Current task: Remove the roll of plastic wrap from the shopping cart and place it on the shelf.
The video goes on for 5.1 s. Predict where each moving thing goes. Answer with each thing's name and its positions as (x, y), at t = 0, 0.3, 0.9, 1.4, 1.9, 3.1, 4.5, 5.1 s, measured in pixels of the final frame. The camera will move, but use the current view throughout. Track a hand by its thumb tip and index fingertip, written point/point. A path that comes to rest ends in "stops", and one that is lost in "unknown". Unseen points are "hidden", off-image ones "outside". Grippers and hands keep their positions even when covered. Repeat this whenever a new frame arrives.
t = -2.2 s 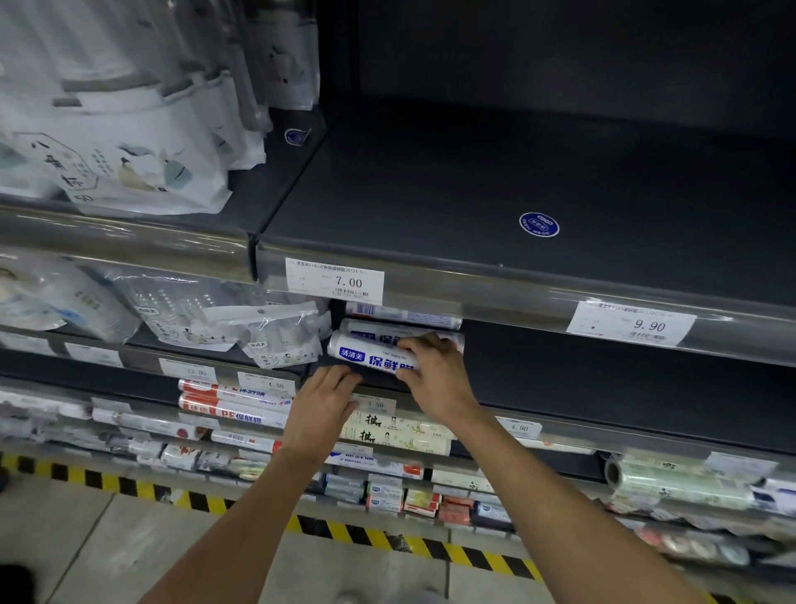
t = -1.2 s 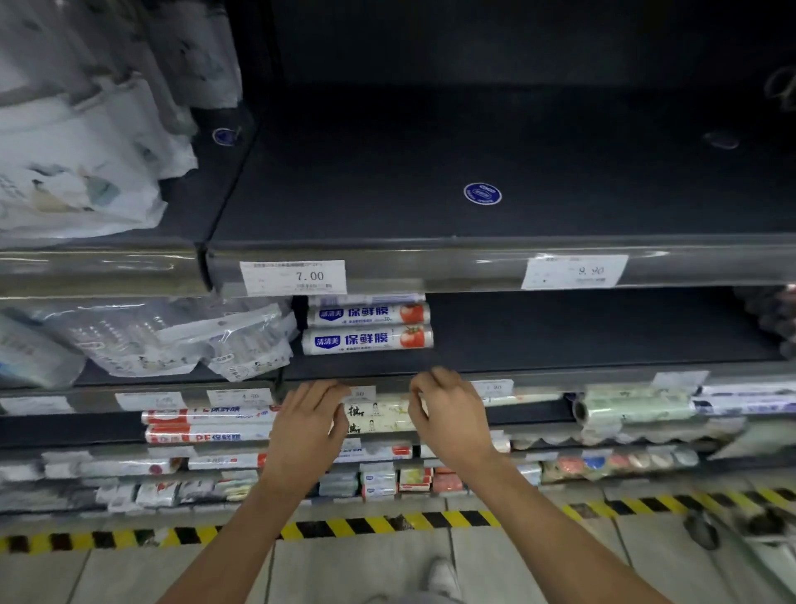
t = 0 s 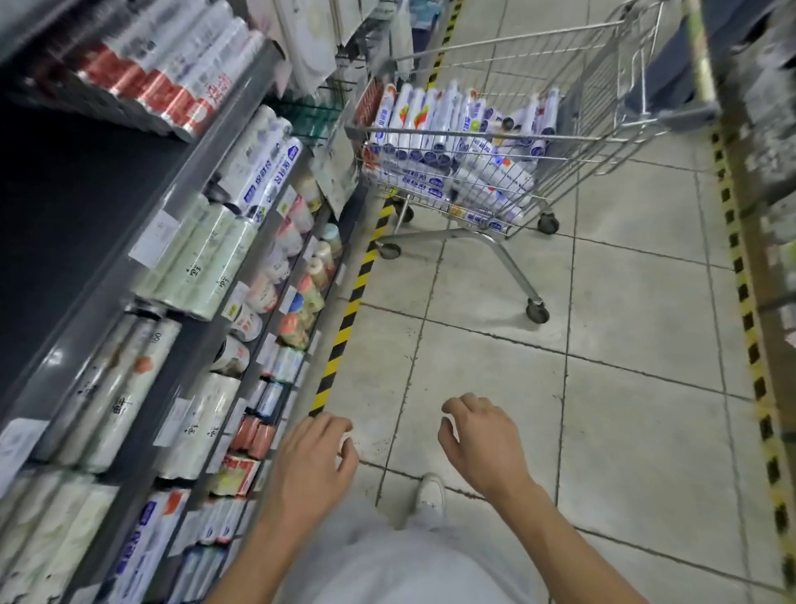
plastic wrap roll with tomato label: (531, 120) (531, 120) (531, 120) (531, 120) (531, 120) (437, 150) (389, 119) (358, 145)
plastic wrap roll with tomato label: hidden hidden (518, 118) (518, 118) (518, 118) (518, 118) (444, 59) (387, 64)
left hand: (346, 443)/(349, 438) (346, 389)/(349, 385) (377, 148)/(379, 146) (420, 94)/(421, 101) (426, 103)/(428, 106) (452, 78)/(454, 89) (395, 31)/(403, 53) (354, 62)/(365, 91)
right hand: (448, 427)/(451, 424) (430, 305)/(434, 306) (433, 193)/(433, 203) (474, 118)/(476, 121) (501, 99)/(518, 108) (495, 85)/(502, 98) (441, 44)/(436, 43) (378, 40)/(370, 54)

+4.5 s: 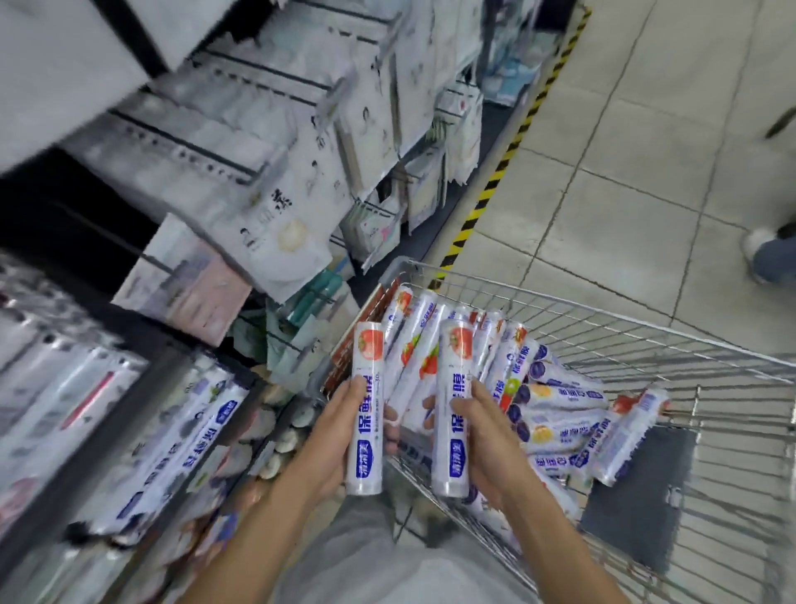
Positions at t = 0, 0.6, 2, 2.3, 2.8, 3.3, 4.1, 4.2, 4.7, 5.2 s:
plastic wrap roll with tomato label: (366, 408) (260, 567) outside hidden hidden hidden hidden hidden hidden outside
plastic wrap roll with tomato label: (454, 408) (315, 506) hidden hidden hidden hidden outside hidden hidden hidden
left hand: (368, 380)/(385, 387) (210, 591)/(257, 561) unknown
right hand: (449, 406)/(447, 379) (290, 503)/(288, 480) unknown

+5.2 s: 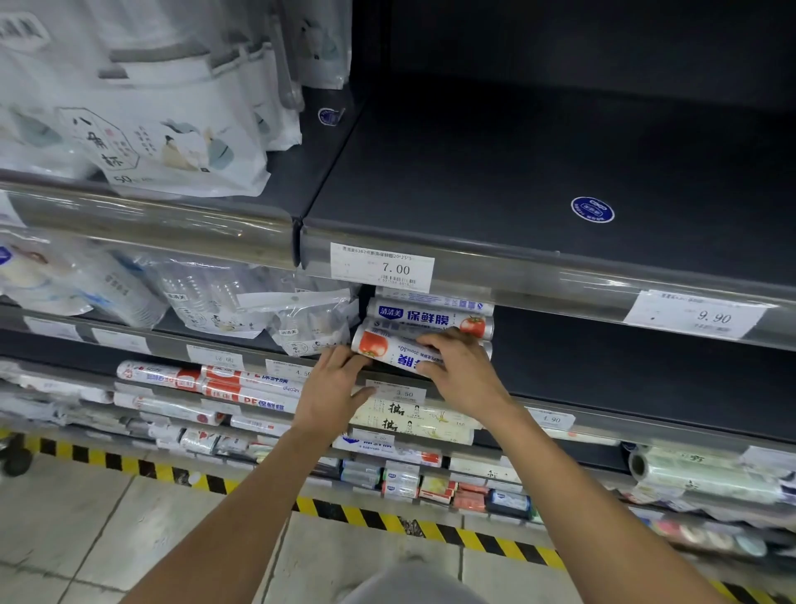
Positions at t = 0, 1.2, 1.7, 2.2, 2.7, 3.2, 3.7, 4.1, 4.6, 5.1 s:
left hand: (369, 390)/(363, 363) (369, 417)/(372, 412) (445, 597)/(439, 589) outside outside outside outside outside outside outside
right hand: (417, 364)/(417, 337) (450, 407)/(450, 412) outside outside outside outside outside outside outside outside

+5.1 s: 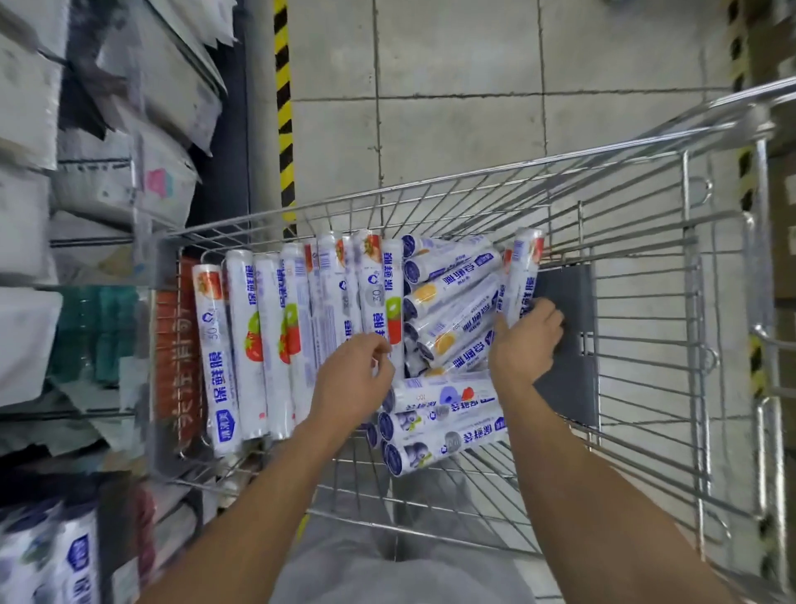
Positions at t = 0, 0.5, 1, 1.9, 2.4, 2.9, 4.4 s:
plastic wrap roll with tomato label: (521, 281) (410, 363) (356, 374) (334, 391) (321, 504) outside outside
plastic wrap roll with tomato label: (504, 284) (504, 284) (511, 296) (462, 370) (438, 451) outside outside
left hand: (385, 356)/(390, 347) (407, 332)/(417, 333) (361, 329)/(371, 335) (340, 350)/(355, 365) (296, 488)/(341, 492) outside outside
right hand: (497, 313)/(532, 311) (417, 396)/(427, 374) (496, 310)/(513, 302) (457, 359)/(456, 351) (435, 431)/(419, 400) outside outside

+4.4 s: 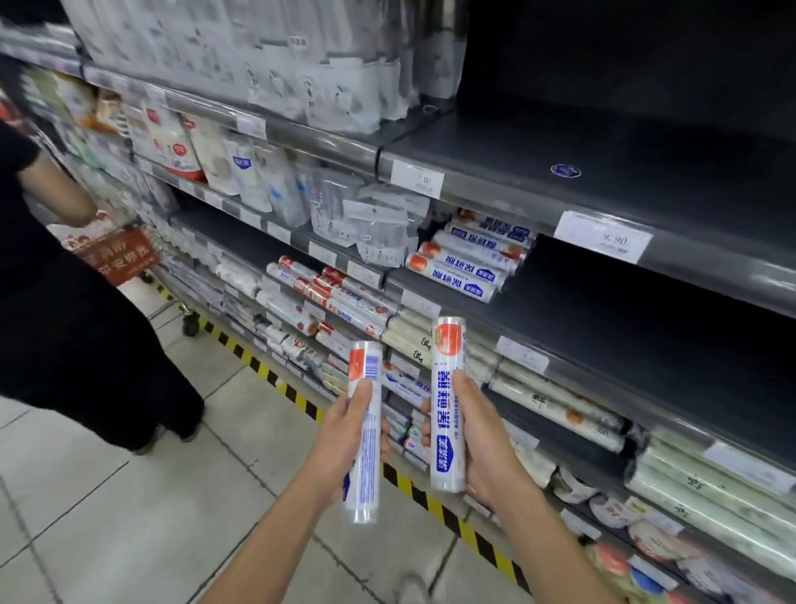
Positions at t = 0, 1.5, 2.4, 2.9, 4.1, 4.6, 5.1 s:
plastic wrap roll with tomato label: (363, 432) (368, 285) (414, 252) (445, 255) (448, 257) (448, 257) hidden
plastic wrap roll with tomato label: (448, 403) (444, 283) (443, 280) (443, 280) (443, 280) (443, 280) hidden
left hand: (372, 379)/(384, 403) (383, 257)/(386, 284) (406, 256)/(416, 261) (396, 296)/(398, 279) (387, 311)/(393, 314) (421, 415)/(426, 424) outside
right hand: (453, 375)/(433, 381) (437, 292)/(447, 276) (414, 268)/(426, 253) (444, 261)/(453, 246) (444, 342)/(446, 337) (456, 505)/(462, 507) outside

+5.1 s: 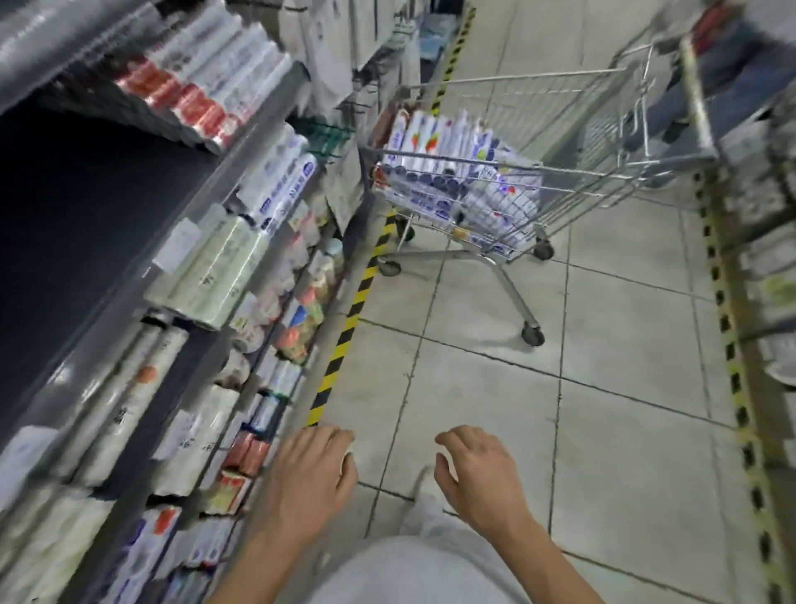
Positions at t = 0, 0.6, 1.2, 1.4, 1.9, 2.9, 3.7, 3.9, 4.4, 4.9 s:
white roll with blue and red fruit label: hidden (502, 189) (502, 189) (502, 189) (502, 189) (477, 129) (446, 148) (451, 137) (440, 116) (432, 105)
white roll with blue and red fruit label: hidden hidden (496, 209) (496, 209) (496, 209) (496, 209) (490, 208) (499, 169) (501, 104) (500, 78)
left hand: (346, 459)/(350, 446) (423, 331)/(425, 332) (452, 128)/(451, 135) (465, 118)/(467, 116) (472, 138)/(472, 139) (487, 101)/(482, 114) (461, 116)/(456, 140) (466, 103)/(460, 127) (457, 83)/(454, 103) (437, 67)/(444, 91)
right hand: (442, 462)/(441, 450) (485, 275)/(486, 276) (494, 177)/(494, 175) (506, 154)/(505, 158) (514, 151)/(514, 154) (489, 94)/(487, 105) (500, 200)/(494, 192) (500, 166)/(504, 160) (502, 90)/(496, 99) (504, 54)/(493, 81)

